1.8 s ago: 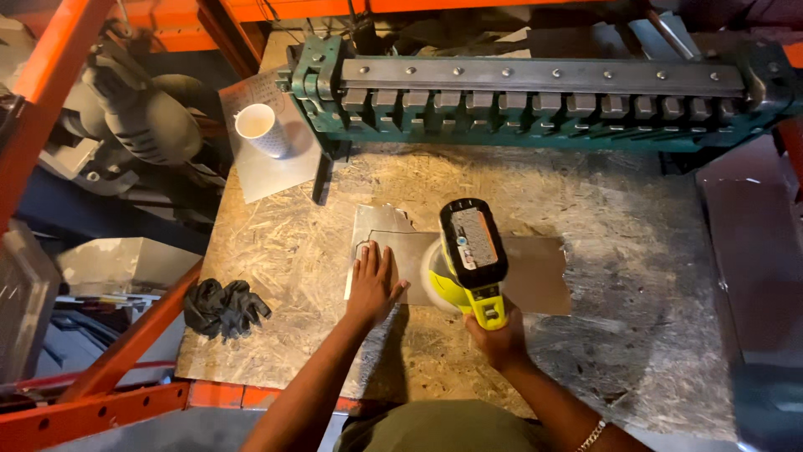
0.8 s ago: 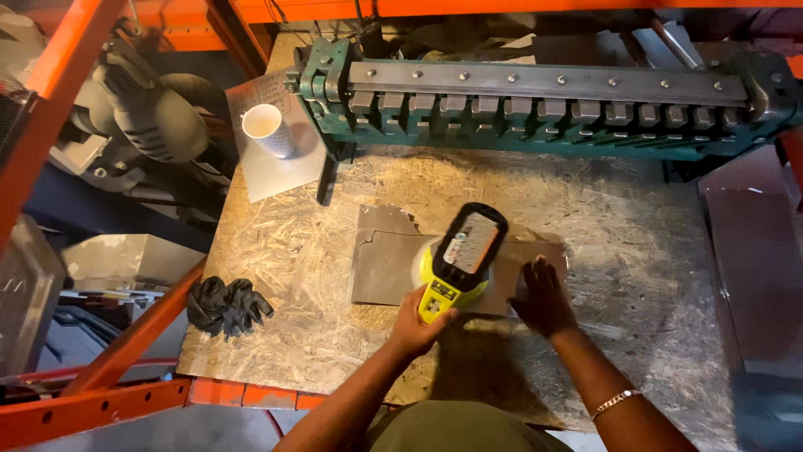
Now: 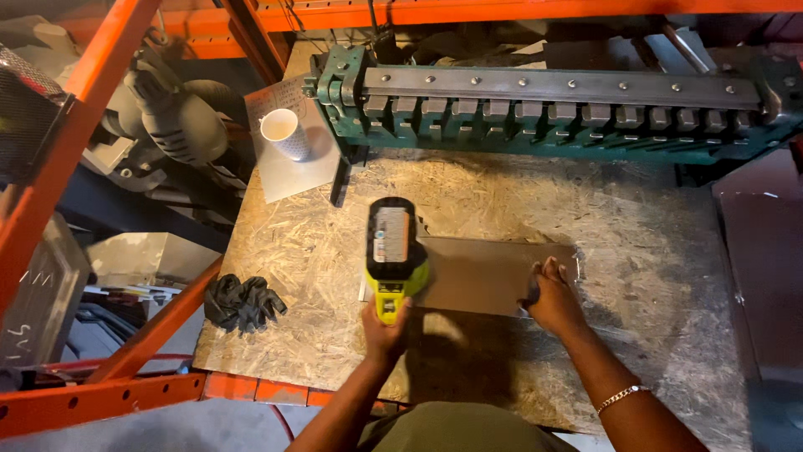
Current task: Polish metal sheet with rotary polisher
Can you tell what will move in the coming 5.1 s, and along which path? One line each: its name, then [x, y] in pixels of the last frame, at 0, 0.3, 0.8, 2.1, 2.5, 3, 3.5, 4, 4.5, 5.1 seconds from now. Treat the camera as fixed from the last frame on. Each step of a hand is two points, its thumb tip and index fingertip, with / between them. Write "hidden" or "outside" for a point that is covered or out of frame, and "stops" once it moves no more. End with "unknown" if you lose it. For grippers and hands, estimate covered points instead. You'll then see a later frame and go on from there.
yellow-green cordless rotary polisher: [395, 259] [381, 254] [396, 245] [394, 219] [416, 241] [450, 245] [488, 251] [451, 241] [385, 245] [422, 253]
left hand: [415, 302]/[403, 304] [399, 289]/[389, 296] [415, 280]/[400, 287] [410, 248]/[400, 258] [431, 278]/[418, 286] [455, 287]/[442, 291] [497, 296]/[483, 295] [454, 286]/[444, 286] [398, 283]/[387, 287] [429, 294]/[417, 301]
right hand: [521, 302]/[535, 265] [520, 303]/[537, 266] [521, 301]/[539, 264] [520, 302]/[535, 264] [523, 302]/[533, 262] [527, 294]/[529, 260] [529, 294]/[532, 258] [529, 287]/[532, 261] [532, 298]/[540, 260] [533, 293]/[537, 259]

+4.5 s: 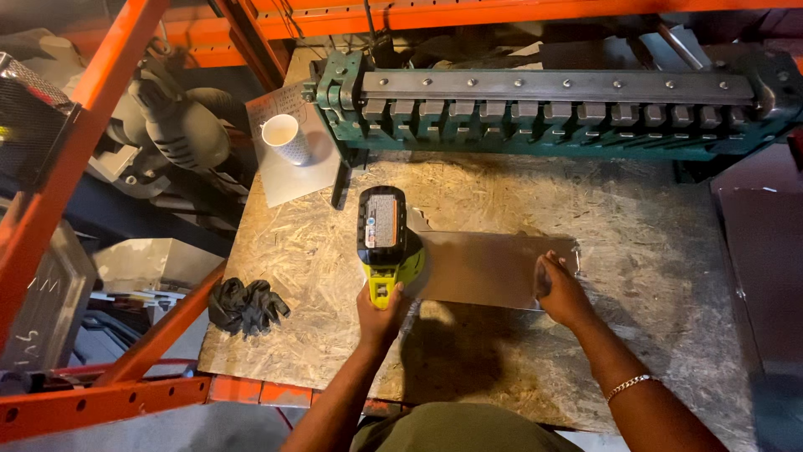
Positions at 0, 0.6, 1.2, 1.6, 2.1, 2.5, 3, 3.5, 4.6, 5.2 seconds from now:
yellow-green cordless rotary polisher: [388, 247] [425, 254] [469, 251] [492, 250] [478, 249] [425, 252] [380, 234] [388, 223] [491, 245] [530, 255]
left hand: [401, 284]/[391, 289] [433, 295]/[420, 302] [476, 297]/[462, 300] [498, 298]/[486, 295] [474, 296]/[463, 296] [435, 296]/[420, 298] [394, 269]/[383, 277] [397, 248]/[389, 258] [503, 291]/[488, 294] [543, 303]/[523, 302]
right hand: [535, 298]/[542, 260] [536, 293]/[539, 258] [530, 292]/[536, 259] [533, 292]/[535, 257] [530, 295]/[536, 259] [536, 297]/[539, 259] [535, 300]/[542, 260] [535, 299]/[542, 260] [542, 296]/[542, 254] [552, 276]/[556, 252]

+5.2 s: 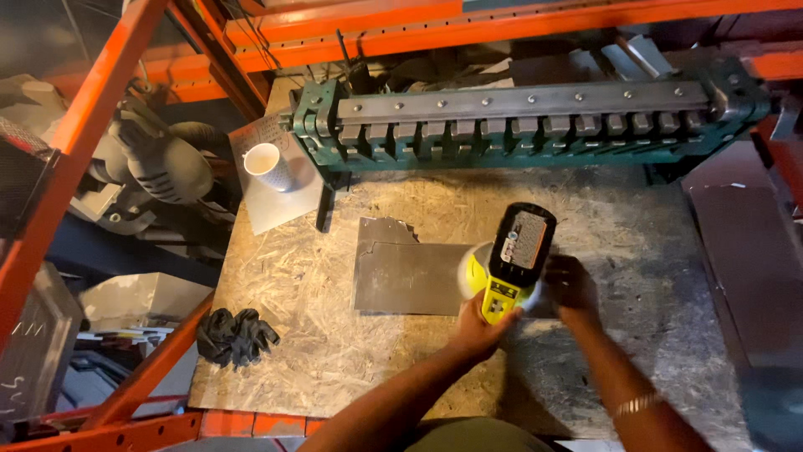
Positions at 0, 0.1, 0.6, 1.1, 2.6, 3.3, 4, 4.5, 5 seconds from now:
yellow-green cordless rotary polisher: [511, 264] [516, 265] [505, 265] [474, 258] [540, 245] [488, 260] [480, 272] [530, 262] [544, 266]
left hand: [527, 311]/[508, 311] [537, 318]/[514, 313] [399, 278]/[390, 253] [412, 290]/[386, 265] [410, 290]/[384, 264] [408, 291]/[383, 265] [401, 304]/[385, 275] stops
right hand: [537, 282]/[539, 258] [548, 274]/[544, 288] [501, 307]/[510, 310] [476, 295]/[487, 308] [528, 275]/[535, 300] [485, 300]/[497, 314] [487, 320]/[496, 329] [528, 304]/[535, 316] [541, 307]/[545, 321]

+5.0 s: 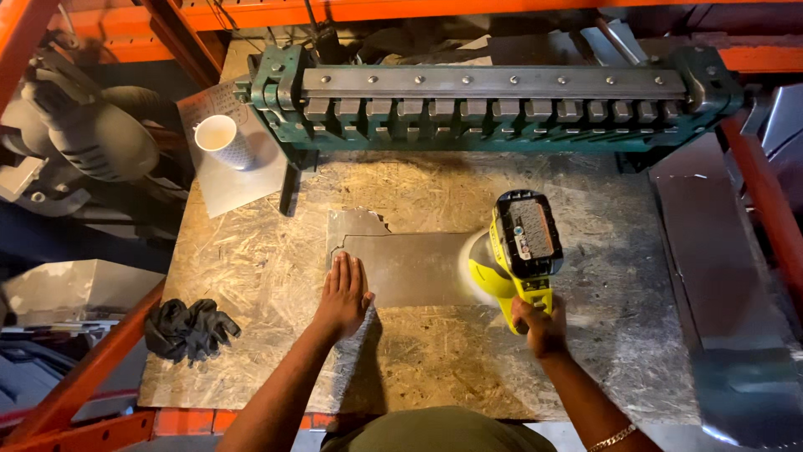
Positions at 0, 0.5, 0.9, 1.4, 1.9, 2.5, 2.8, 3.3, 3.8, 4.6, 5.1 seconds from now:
yellow-green cordless rotary polisher: [518, 255] [467, 260] [445, 249] [438, 252] [284, 313] [220, 278] [226, 273] [220, 281] stops
rectangular metal sheet with ragged green backing: [433, 267] [433, 267] [433, 267] [433, 267] [433, 267] [433, 267] [433, 267] [436, 265] [351, 141] [461, 279] [447, 290]
left hand: [373, 296]/[356, 261] [373, 296]/[356, 261] [373, 296]/[356, 262] [401, 299]/[379, 254] [323, 311]/[255, 274] [269, 290]/[230, 248] [252, 291]/[222, 248] [181, 348]/[143, 328] [296, 346]/[292, 330] [345, 321]/[346, 322] [326, 331]/[329, 324]
right hand: [513, 296]/[516, 310] [465, 310]/[475, 320] [464, 275]/[460, 295] [461, 278]/[458, 297] [298, 354]/[338, 368] [345, 324]/[343, 303] [325, 318]/[327, 300] [330, 300]/[324, 298] [346, 188]/[324, 149] [586, 302]/[601, 275] [551, 316]/[558, 307]

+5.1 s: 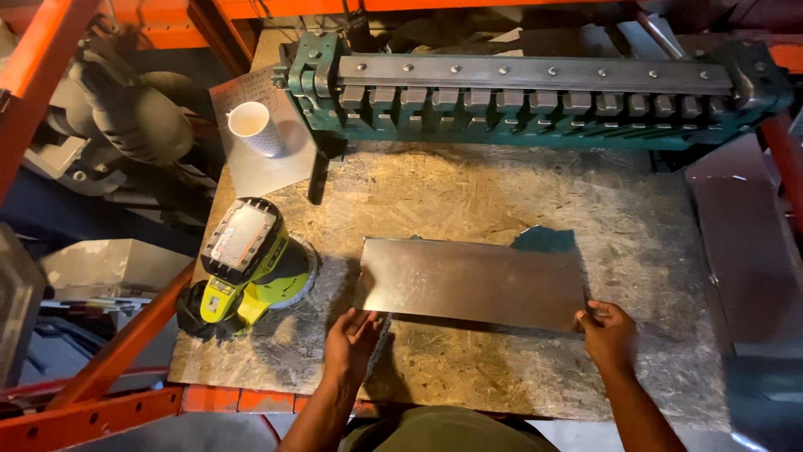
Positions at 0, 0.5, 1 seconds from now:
left hand: [352, 317]/[354, 311] [424, 314]/[403, 277] [432, 311]/[414, 275]
right hand: [580, 313]/[588, 305] [572, 303]/[585, 298] [550, 302]/[581, 291]

